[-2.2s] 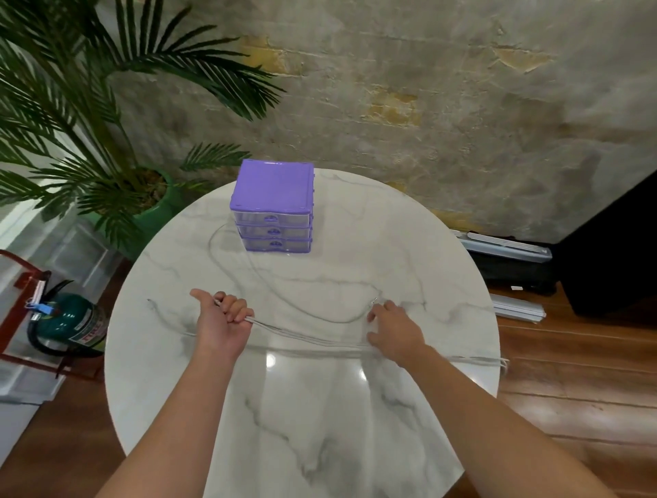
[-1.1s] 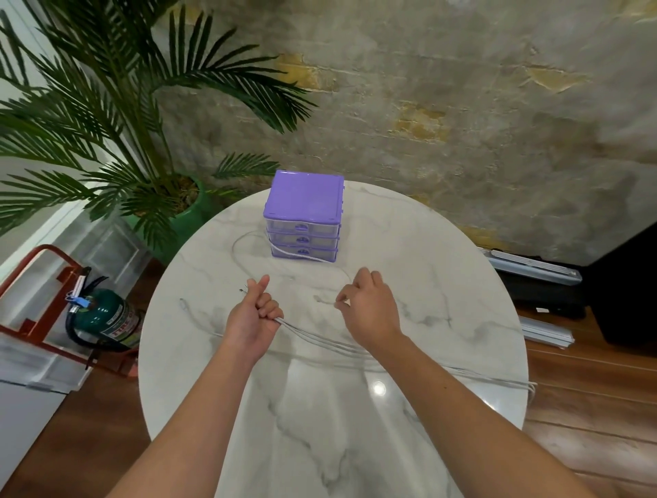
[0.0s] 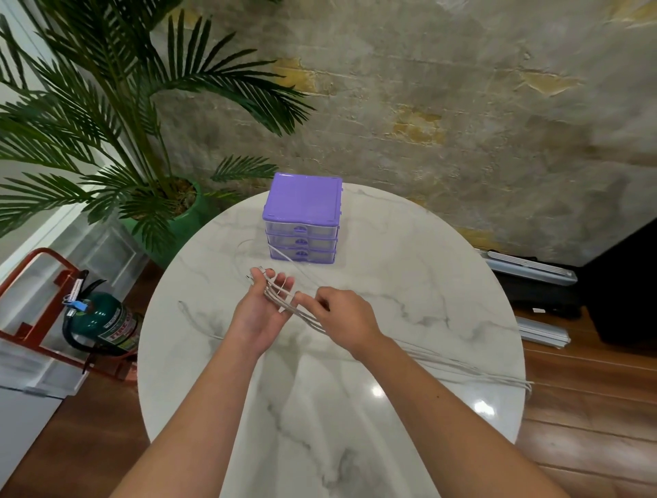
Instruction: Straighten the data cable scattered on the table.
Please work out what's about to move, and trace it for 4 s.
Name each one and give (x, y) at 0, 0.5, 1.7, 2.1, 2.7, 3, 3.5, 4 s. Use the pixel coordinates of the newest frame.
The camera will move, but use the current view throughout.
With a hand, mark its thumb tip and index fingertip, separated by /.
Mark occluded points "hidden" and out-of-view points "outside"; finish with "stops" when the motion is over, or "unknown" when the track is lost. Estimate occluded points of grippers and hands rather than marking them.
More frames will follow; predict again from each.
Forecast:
bundle of white data cables: (313, 321) (347, 327) (341, 316) (367, 325) (366, 317) (371, 314) (380, 308) (390, 300)
left hand: (257, 266)/(275, 274) (254, 265)/(263, 267) (241, 266)/(250, 272) (233, 263)/(243, 270) (362, 307)/(365, 302) (368, 305)/(369, 319) (337, 279)/(339, 292) (327, 276)/(330, 293)
right hand: (297, 295)/(321, 315) (346, 311)/(382, 331) (346, 318)/(365, 331) (421, 310)/(428, 348) (385, 289)/(392, 323) (376, 286)/(382, 321) (385, 324)/(409, 338) (427, 322)/(424, 321)

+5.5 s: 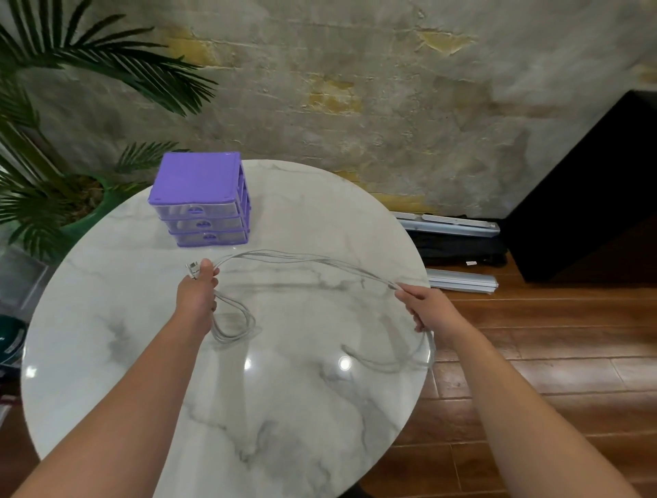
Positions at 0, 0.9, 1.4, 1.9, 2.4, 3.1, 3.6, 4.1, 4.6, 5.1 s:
bundle of white data cables: (313, 260) (307, 271) (306, 255) (322, 265) (295, 282) (282, 299) (262, 282) (288, 304) (184, 270) (188, 252)
left hand: (206, 259)/(219, 271) (248, 252)/(252, 269) (251, 233)/(253, 252) (291, 251)/(290, 270) (194, 214)/(207, 230) (123, 222)/(137, 249) (138, 230)/(142, 259) (128, 241)/(127, 263) (190, 234)/(207, 258) (191, 237)/(184, 263)
right hand: (398, 291)/(392, 285) (349, 277)/(342, 258) (349, 246)/(354, 283) (347, 249)/(341, 266) (358, 244)/(360, 279) (201, 269)/(216, 280) (296, 264)/(305, 296) (188, 272)/(187, 288) (186, 262)/(192, 282) (201, 234)/(211, 255)

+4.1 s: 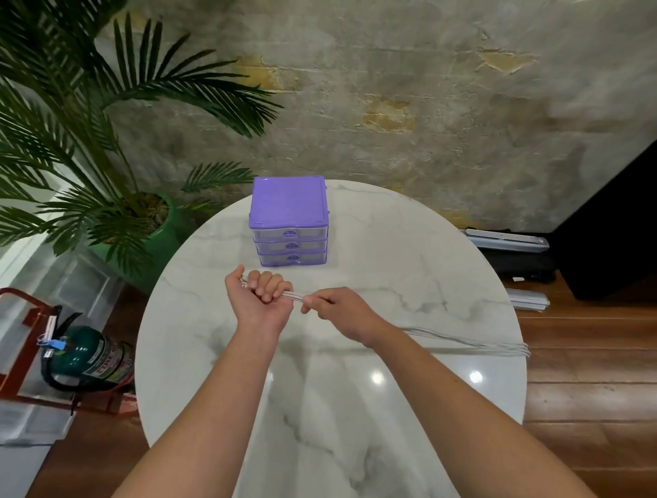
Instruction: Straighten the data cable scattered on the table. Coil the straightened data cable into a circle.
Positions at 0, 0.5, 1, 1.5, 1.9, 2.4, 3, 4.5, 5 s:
bundle of white data cables: (406, 332) (302, 296) (312, 280) (321, 285) (337, 261) (340, 275) (292, 245) (350, 286) (338, 292)
left hand: (251, 267)/(252, 289) (305, 261)/(318, 283) (315, 265)/(312, 291) (317, 271)/(319, 306) (286, 246)/(282, 269) (268, 245)/(276, 261) (265, 246)/(251, 261) (254, 282)/(245, 312) (267, 256)/(277, 271)
right hand: (305, 298)/(302, 313) (306, 289)/(310, 308) (322, 262)/(335, 283) (325, 263)/(340, 289) (360, 263)/(360, 286) (364, 291)/(367, 307) (293, 264)/(296, 223) (415, 258)/(428, 293) (376, 309)/(376, 324)

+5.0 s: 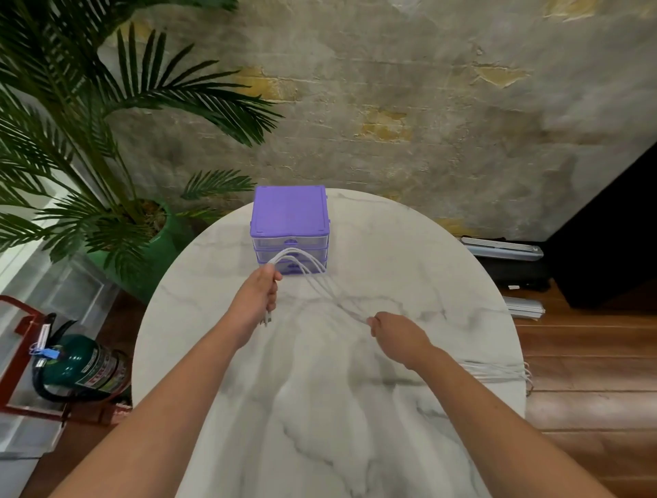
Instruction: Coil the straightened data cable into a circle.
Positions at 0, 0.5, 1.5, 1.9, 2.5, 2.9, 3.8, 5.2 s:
bundle of white data cables: (339, 301) (332, 304) (337, 298) (332, 300) (323, 305) (324, 308) (331, 295) (333, 274)
left hand: (269, 265)/(278, 280) (323, 278)/(323, 303) (309, 266)/(308, 289) (308, 260)/(312, 288) (306, 265)/(301, 289) (311, 271)/(310, 293) (310, 260)/(306, 278) (323, 257)/(305, 256)
right hand: (376, 318)/(377, 333) (323, 296)/(336, 319) (329, 285)/(344, 288) (335, 264)/(339, 288) (327, 270)/(320, 286) (327, 269)/(330, 292) (334, 261)/(341, 286) (336, 239)/(342, 265)

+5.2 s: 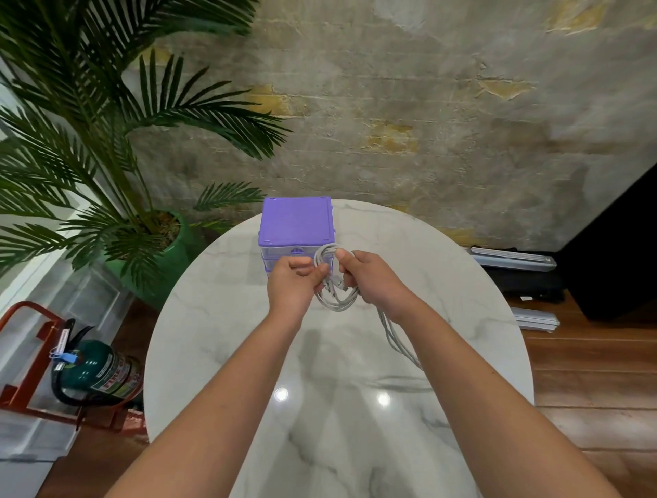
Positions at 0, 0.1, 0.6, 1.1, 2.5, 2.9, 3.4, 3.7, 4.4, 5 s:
bundle of white data cables: (336, 281) (336, 281) (335, 287) (340, 287) (338, 291) (328, 293) (323, 290) (307, 267) (318, 260) (324, 263)
left hand: (327, 265)/(309, 264) (328, 266)/(314, 264) (328, 273)/(308, 267) (331, 277)/(332, 285) (329, 275)/(331, 285) (315, 266)/(313, 298) (304, 262)/(314, 280) (271, 241)/(285, 261) (283, 239)/(298, 262) (290, 245)/(307, 261)
right hand: (339, 248)/(344, 272) (339, 248)/(345, 272) (339, 254)/(344, 277) (348, 250)/(354, 272) (347, 260)/(350, 283) (338, 262)/(337, 279) (332, 259)/(329, 270) (346, 271)/(343, 285) (339, 285)/(337, 292) (325, 278)/(320, 285)

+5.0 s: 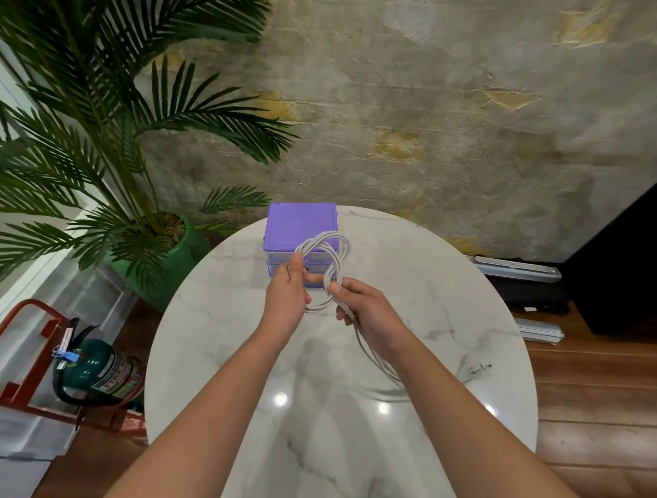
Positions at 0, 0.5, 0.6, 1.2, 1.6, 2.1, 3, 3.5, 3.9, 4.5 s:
bundle of white data cables: (328, 270) (324, 268) (325, 267) (331, 276) (325, 284) (321, 275) (293, 255) (305, 266) stops
left hand: (295, 251)/(311, 268) (286, 250)/(304, 270) (293, 250)/(307, 265) (303, 253)/(312, 274) (294, 250)/(300, 274) (277, 251)/(287, 271) (240, 228)/(255, 251) (268, 241)/(278, 264) (271, 240)/(278, 260) (265, 239)/(275, 258)
right hand: (329, 285)/(324, 292) (330, 284)/(337, 278) (332, 285)/(331, 282) (322, 272)/(320, 280) (334, 284)/(334, 284) (356, 284)/(358, 285) (363, 295)/(380, 317) (318, 301)/(333, 296) (304, 284)/(313, 307) (308, 285)/(315, 299)

